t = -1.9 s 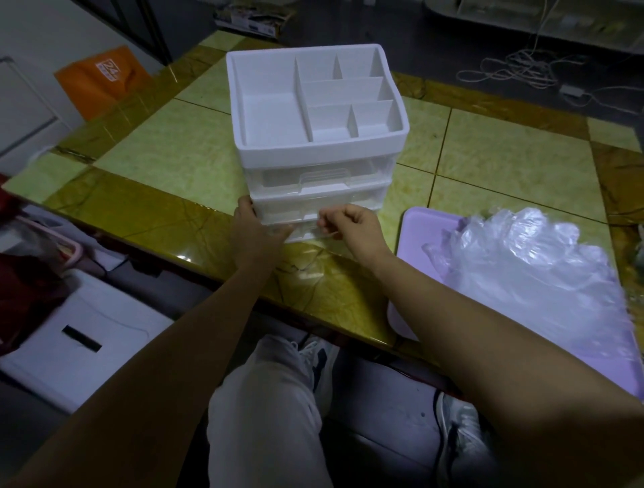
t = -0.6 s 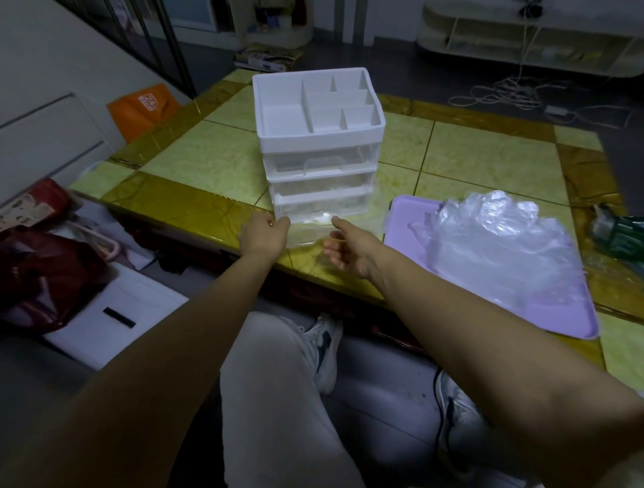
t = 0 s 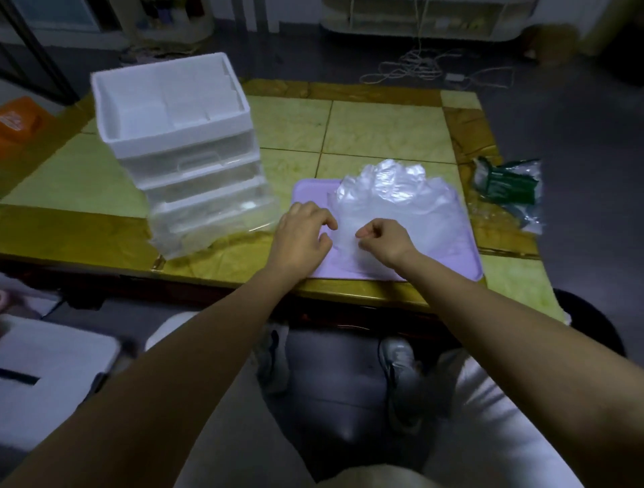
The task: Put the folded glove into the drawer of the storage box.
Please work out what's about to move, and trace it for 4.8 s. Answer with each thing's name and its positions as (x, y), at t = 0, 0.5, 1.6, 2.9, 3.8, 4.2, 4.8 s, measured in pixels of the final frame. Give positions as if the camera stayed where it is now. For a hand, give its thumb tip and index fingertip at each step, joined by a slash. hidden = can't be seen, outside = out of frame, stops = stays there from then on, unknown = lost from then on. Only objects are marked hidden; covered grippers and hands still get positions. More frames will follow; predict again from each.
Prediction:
clear plastic glove bundle: hidden (382, 228) (383, 228) (388, 223) (384, 218) (378, 224) (364, 213)
left hand: (321, 236)/(330, 227) (359, 255)/(366, 237) (366, 237)/(367, 232) (372, 231)/(369, 203) (365, 221)/(360, 209) (381, 215)/(376, 235) (363, 196)/(360, 205)
right hand: (366, 242)/(357, 240) (374, 259)/(381, 240) (384, 247)/(382, 240) (406, 240)/(409, 241) (400, 231)/(409, 238) (396, 228)/(392, 231) (389, 224)/(397, 213)

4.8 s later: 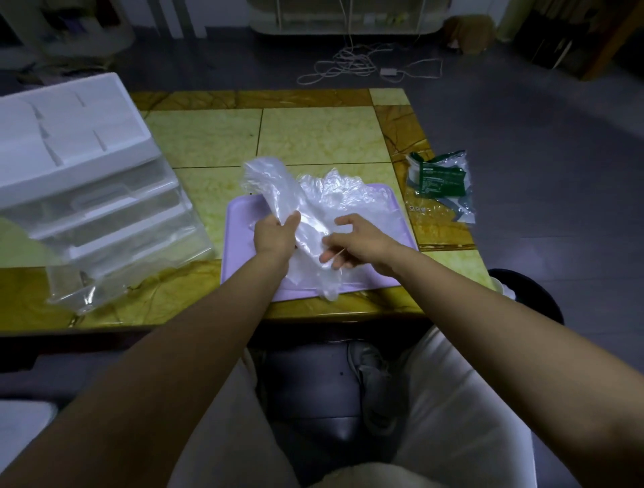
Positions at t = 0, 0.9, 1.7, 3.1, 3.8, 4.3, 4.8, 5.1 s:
clear plastic glove bundle: (300, 229) (317, 233) (316, 299) (196, 276) (95, 254) (90, 268) (107, 263) (91, 267)
left hand: (296, 212)/(296, 221) (315, 245)/(281, 247) (309, 297)/(304, 288) (187, 261)/(171, 263) (48, 271)/(56, 270) (44, 268)/(38, 254) (82, 251)/(91, 250) (224, 238)/(233, 229)
right hand: (324, 239)/(333, 224) (327, 262)/(327, 251) (329, 304)/(314, 266) (201, 278)/(188, 266) (108, 247)/(90, 240) (103, 264)/(102, 268) (150, 229)/(132, 225) (281, 237)/(272, 236)

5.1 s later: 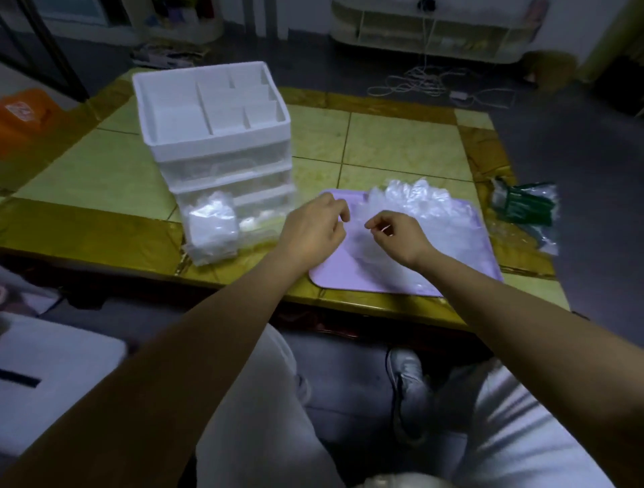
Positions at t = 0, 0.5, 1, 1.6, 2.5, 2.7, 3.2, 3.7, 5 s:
clear plastic glove bundle: hidden (405, 246) (414, 250) (414, 246) (409, 247) (410, 246) (408, 234) (404, 245) (425, 237)
left hand: (339, 222)/(345, 215) (389, 280)/(396, 255) (405, 270)/(396, 251) (402, 238)/(391, 249) (402, 271)/(405, 256) (403, 254)/(404, 255) (388, 220)/(379, 205) (402, 232)/(396, 235) (404, 245)/(390, 279)
right hand: (379, 232)/(368, 229) (409, 284)/(413, 255) (431, 253)/(430, 264) (428, 253)/(428, 248) (428, 258)/(431, 257) (425, 246)/(436, 225) (424, 243)/(422, 246) (413, 252)/(407, 252) (427, 260)/(434, 263)

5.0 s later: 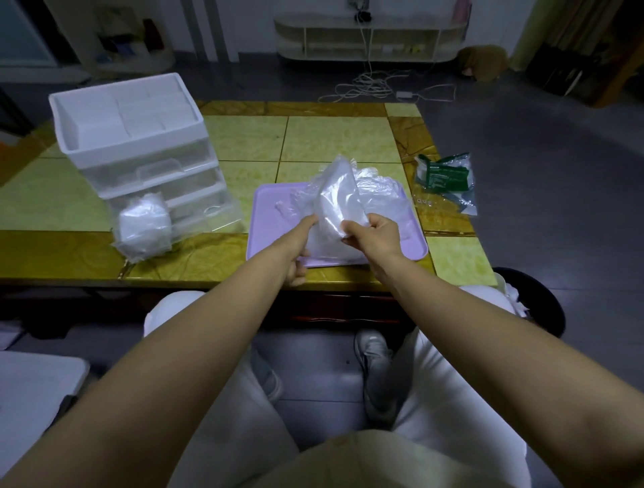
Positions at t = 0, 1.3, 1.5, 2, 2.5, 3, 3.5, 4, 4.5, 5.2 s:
clear plastic glove bundle: (336, 206) (320, 252) (323, 247) (302, 239) (214, 204) (175, 210) (183, 211) (186, 216) (190, 209) (190, 209)
left hand: (317, 216)/(316, 250) (326, 238)/(320, 237) (317, 226)/(280, 202) (298, 227)/(297, 231) (199, 189)/(199, 199) (150, 204)/(155, 194) (186, 216)/(181, 206) (192, 218)/(185, 209) (255, 198)/(260, 193) (329, 253)/(332, 229)
right hand: (341, 227)/(346, 228) (321, 255)/(321, 246) (327, 248)/(325, 242) (304, 235)/(303, 227) (222, 208)/(223, 199) (189, 202)/(197, 196) (193, 205)/(199, 187) (199, 216)/(203, 218) (290, 195)/(278, 196) (349, 254)/(347, 226)

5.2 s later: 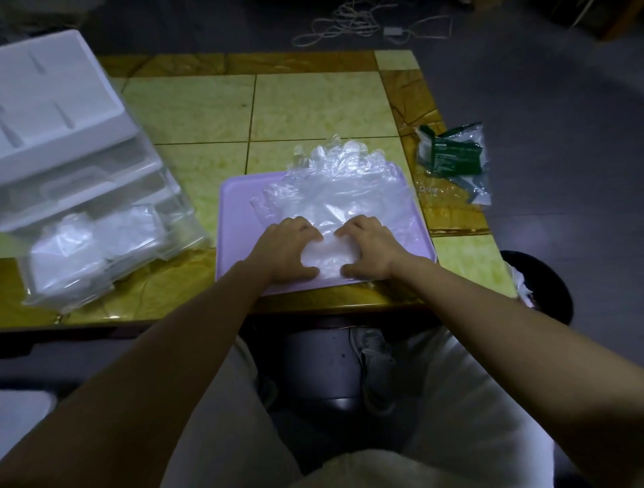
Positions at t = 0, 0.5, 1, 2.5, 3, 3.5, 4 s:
clear plastic glove bundle: (330, 223) (332, 229) (329, 222) (321, 203) (312, 224) (290, 216) (288, 225)
left hand: (318, 270)/(319, 237) (315, 226)/(314, 230) (311, 246)/(301, 228) (307, 210)/(295, 214) (310, 218)/(309, 222) (297, 215)/(293, 212) (295, 235)/(293, 230)
right hand: (343, 268)/(337, 232) (337, 256)/(341, 230) (360, 236)/(370, 237) (341, 216)/(344, 219) (324, 238)/(327, 237) (306, 260)/(311, 248) (304, 245)/(310, 246)

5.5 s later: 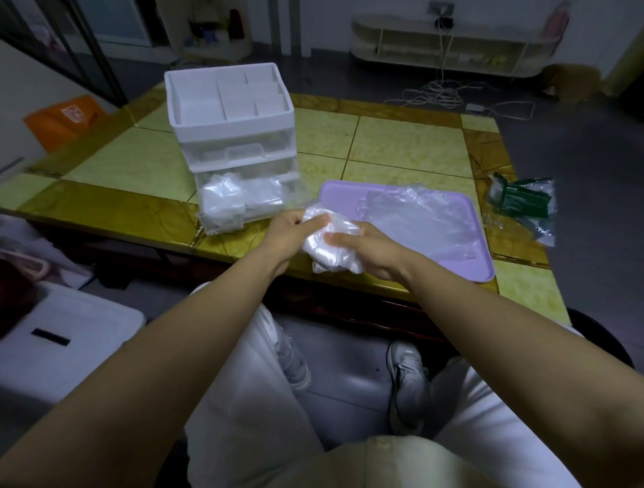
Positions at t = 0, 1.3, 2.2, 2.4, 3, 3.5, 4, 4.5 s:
clear plastic drawer: (254, 206) (254, 206) (254, 206) (254, 206) (254, 206) (254, 206) (250, 197) (250, 184)
clear plastic glove bundle: (330, 239) (276, 180) (273, 188) (274, 189) (272, 185) (265, 185) (266, 182) (265, 171)
left hand: (327, 219)/(325, 221) (263, 195)/(259, 181) (273, 186)/(270, 177) (272, 187)/(266, 176) (267, 187)/(257, 175) (260, 189)/(247, 169) (246, 210)/(189, 157) (233, 185)/(180, 149)
right hand: (323, 239)/(318, 237) (290, 170)/(295, 160) (284, 164)/(278, 164) (294, 185)/(288, 180) (298, 176)/(284, 167) (277, 186)/(275, 167) (270, 202)/(274, 185) (261, 183)/(303, 129)

